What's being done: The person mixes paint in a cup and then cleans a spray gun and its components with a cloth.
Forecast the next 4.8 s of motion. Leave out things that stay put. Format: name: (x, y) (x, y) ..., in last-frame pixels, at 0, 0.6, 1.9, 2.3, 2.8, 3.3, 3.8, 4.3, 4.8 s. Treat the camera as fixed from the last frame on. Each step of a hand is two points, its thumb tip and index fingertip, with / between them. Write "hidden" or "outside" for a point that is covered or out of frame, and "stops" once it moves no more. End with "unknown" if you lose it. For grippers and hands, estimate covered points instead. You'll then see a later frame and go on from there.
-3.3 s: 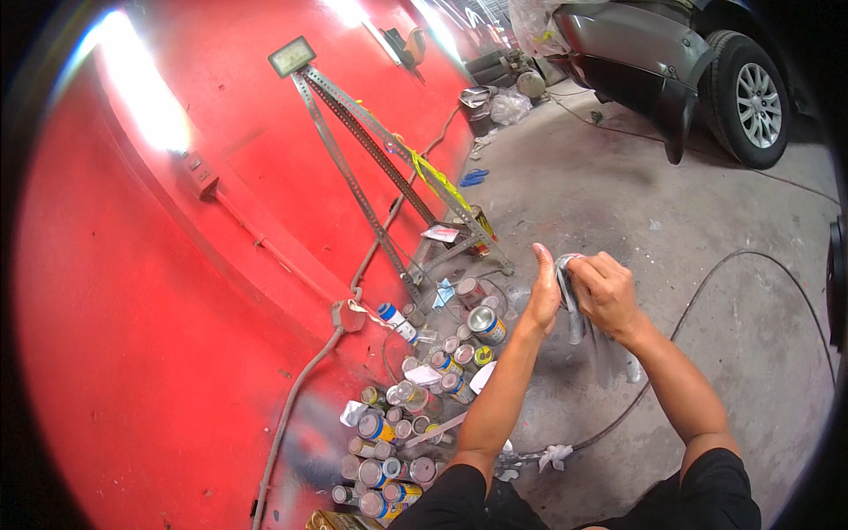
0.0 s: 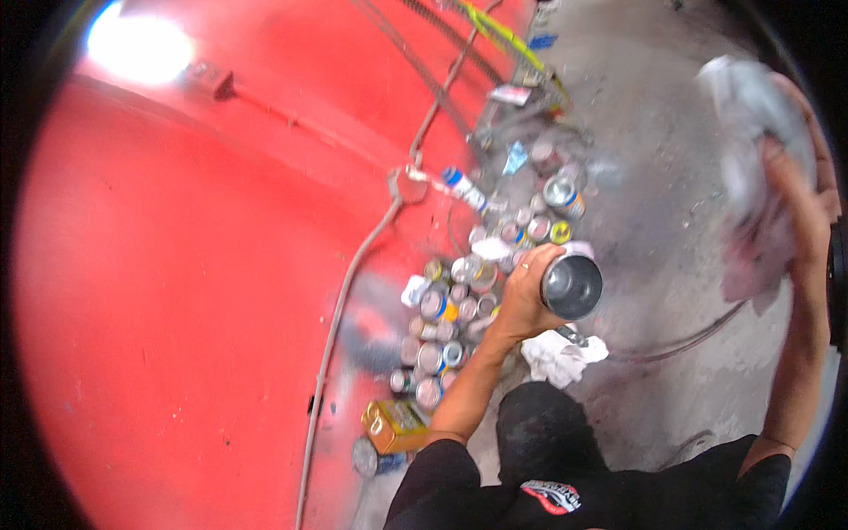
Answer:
metal spray gun with paint cup: (570, 294) (706, 226) (740, 201) (732, 190) (701, 188) (733, 237) (726, 248) (649, 137) hidden
stained white wiping cloth: (753, 172) (735, 216) (742, 300) (753, 295) (755, 175) (791, 265) (759, 242) (765, 175) hidden
left hand: (582, 305)/(570, 246) (700, 220)/(721, 162) (724, 206)/(755, 169) (736, 210)/(740, 157) (715, 215)/(716, 137) (733, 261)/(744, 201) (741, 247)/(732, 173) (752, 223)/(742, 137) (777, 259)/(777, 183)
right hand: (764, 148)/(767, 79) (698, 287)/(711, 222) (724, 260)/(717, 234) (734, 232)/(735, 206) (759, 174)/(762, 114) (766, 211)/(759, 174) (758, 189)/(765, 178) (752, 116)/(755, 54) (732, 158)/(749, 80)

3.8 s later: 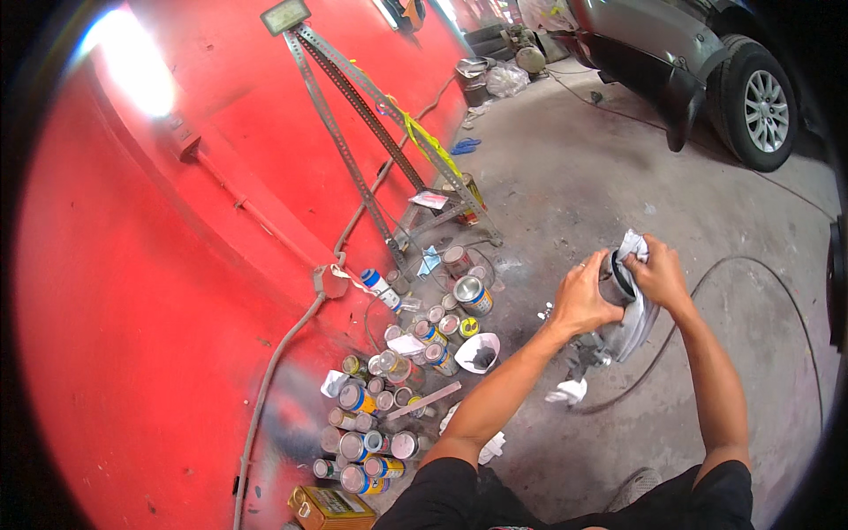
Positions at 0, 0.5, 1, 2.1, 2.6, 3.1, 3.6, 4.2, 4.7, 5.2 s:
metal spray gun with paint cup: (603, 311) (525, 238) hidden (562, 263) (549, 265) (458, 291) (519, 265) (603, 291) (531, 233) (574, 225)
stained white wiping cloth: (635, 298) (621, 244) hidden (609, 337) (625, 288) (547, 307) (626, 232) (643, 297) (561, 212) (508, 177)
left hand: (616, 306)/(603, 252) (620, 284)/(607, 222) (649, 304)/(642, 247) (556, 227)/(573, 215) (472, 239)/(529, 174) (384, 272)/(444, 205) (474, 234)/(505, 174) (612, 286)/(612, 224) (530, 204)/(506, 185) (590, 217)/(528, 181)
right hand: (628, 258)/(636, 248) (608, 205)/(618, 154) (585, 240)/(604, 178) (599, 220)/(597, 203) (644, 181)/(615, 187) (538, 282)/(538, 237) (647, 191)/(629, 179) (622, 193)/(591, 191) (610, 253)/(622, 244) (590, 284)/(588, 241)

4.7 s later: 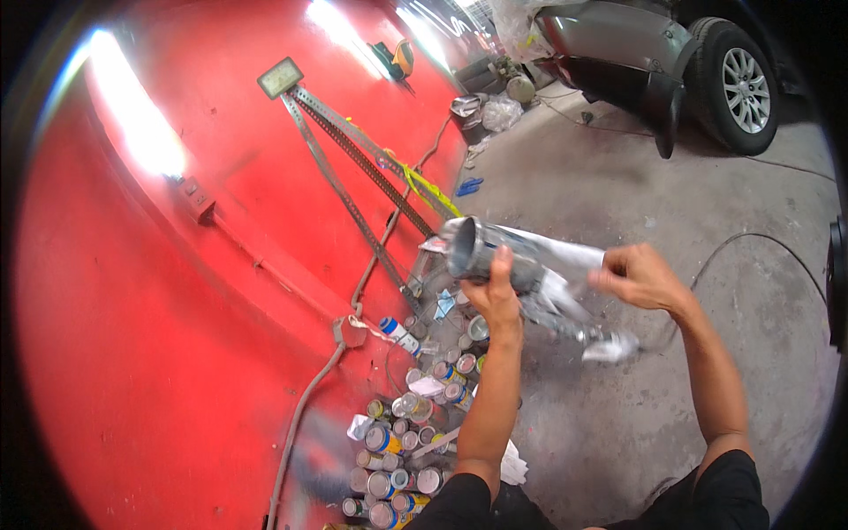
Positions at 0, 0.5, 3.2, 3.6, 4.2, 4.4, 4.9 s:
metal spray gun with paint cup: (517, 276) (559, 261) hidden (645, 235) (577, 296) (569, 307) (562, 323)
stained white wiping cloth: (543, 252) (491, 225) (638, 338) (619, 330) (545, 258) (542, 291) (526, 300)
left hand: (512, 249)/(490, 234) (570, 253)/(510, 227) (585, 271)/(592, 259) (592, 258)/(605, 255) (587, 266)/(523, 212) (570, 271)/(546, 265) (507, 281)/(526, 271)
right hand: (594, 283)/(609, 271) (583, 313)/(577, 272) unknown

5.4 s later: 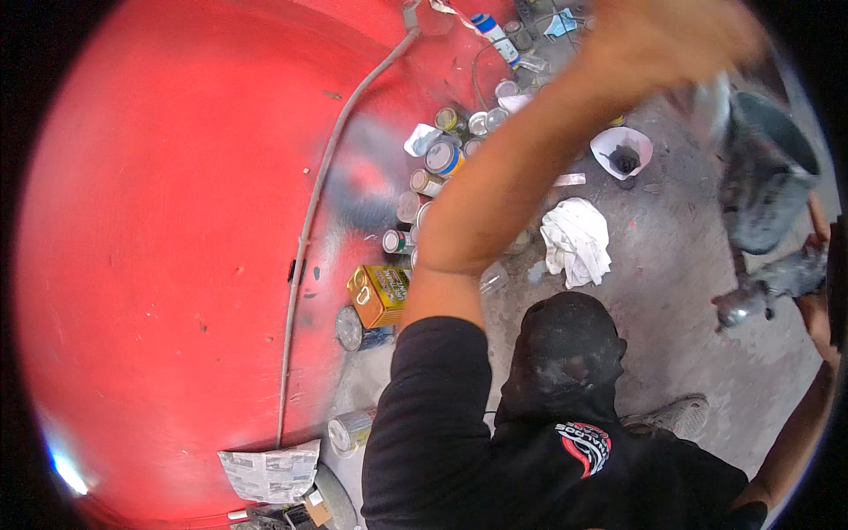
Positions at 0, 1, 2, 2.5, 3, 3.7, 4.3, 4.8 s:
metal spray gun with paint cup: (766, 232) (607, 226) (581, 216) (580, 216) (580, 216) (585, 214) (589, 216) (581, 214)
stained white wiping cloth: (702, 106) (534, 238) (587, 258) (588, 252) (585, 253) (590, 253) (597, 254) (588, 251)
round paint can lid: (426, 258) (426, 258) (426, 258) (426, 258) (426, 256) (422, 255) (423, 303) (417, 252)
right hand: (804, 277)/(807, 172) (631, 253)/(623, 215) (601, 285)/(599, 256) (607, 267)/(604, 247) (604, 263)/(601, 245) (611, 255)/(608, 235) (616, 251)/(610, 228) (612, 254)/(602, 237)

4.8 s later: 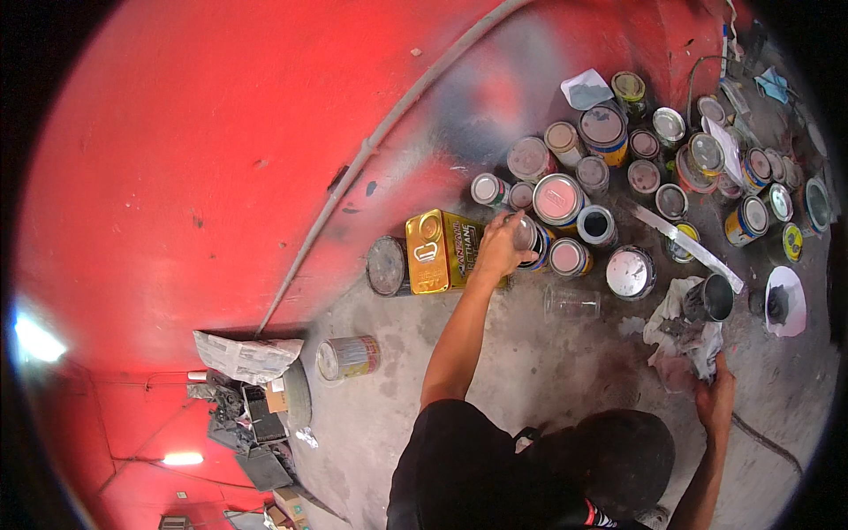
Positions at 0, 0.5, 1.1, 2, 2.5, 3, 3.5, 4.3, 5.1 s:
stained white wiping cloth: (686, 355) (683, 349) (693, 349) (693, 347) (695, 346) (698, 350) (698, 351) (698, 349) (712, 338)
round paint can lid: (556, 199) (556, 199) (556, 199) (554, 199) (555, 203) (533, 200) (518, 191) (550, 199) (556, 203)
left hand: (534, 261)/(521, 213) (537, 267)/(529, 226) (558, 233)/(563, 178) (562, 226)/(544, 167) (567, 232)/(546, 179) (555, 217)/(522, 176) (528, 197)/(517, 180) (575, 216)/(546, 197) (691, 339)/(699, 320)
right hand: (701, 379)/(707, 356) (700, 371)/(707, 350) (707, 375)/(715, 357) (710, 369)/(715, 347) (713, 365)/(723, 336) (719, 370)/(725, 340) (720, 368)/(728, 340) (716, 374)/(725, 342) (688, 360)/(725, 327)

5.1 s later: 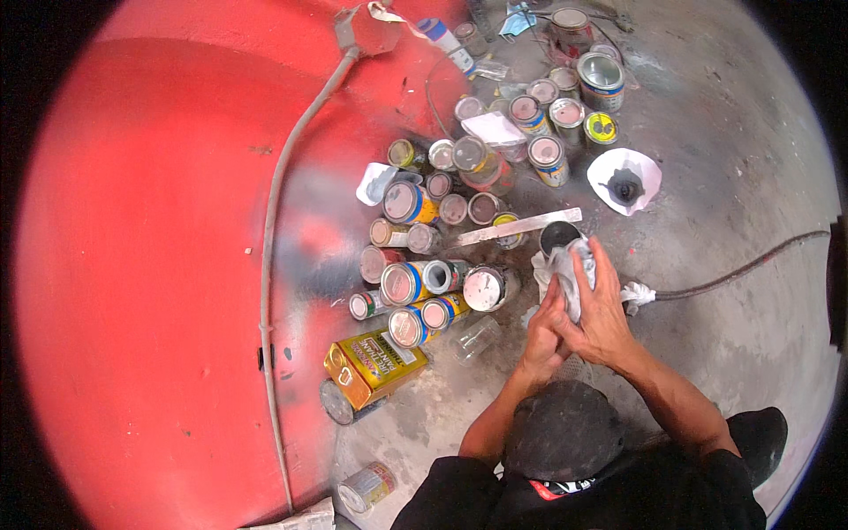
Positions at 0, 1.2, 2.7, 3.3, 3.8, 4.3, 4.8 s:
stained white wiping cloth: (572, 276) (594, 309) (782, 285) (810, 269) (803, 262) (791, 264) (790, 228)
flat metal stirring stick: (518, 227) (518, 227) hidden (796, 232) (774, 171) (752, 289) (743, 254)
left hand: (556, 292)/(561, 270) (571, 306)/(592, 301) (752, 68)/(729, 27) (777, 252)/(765, 266) (764, 215)/(743, 212) (726, 329)/(681, 364) (732, 272)/(708, 322)
right hand: (554, 312)/(568, 260) (630, 245)/(612, 242) (821, 265)/(803, 216) (824, 250)/(807, 226) (814, 255)/(788, 209) (814, 241)/(803, 235) (807, 203)/(795, 193)

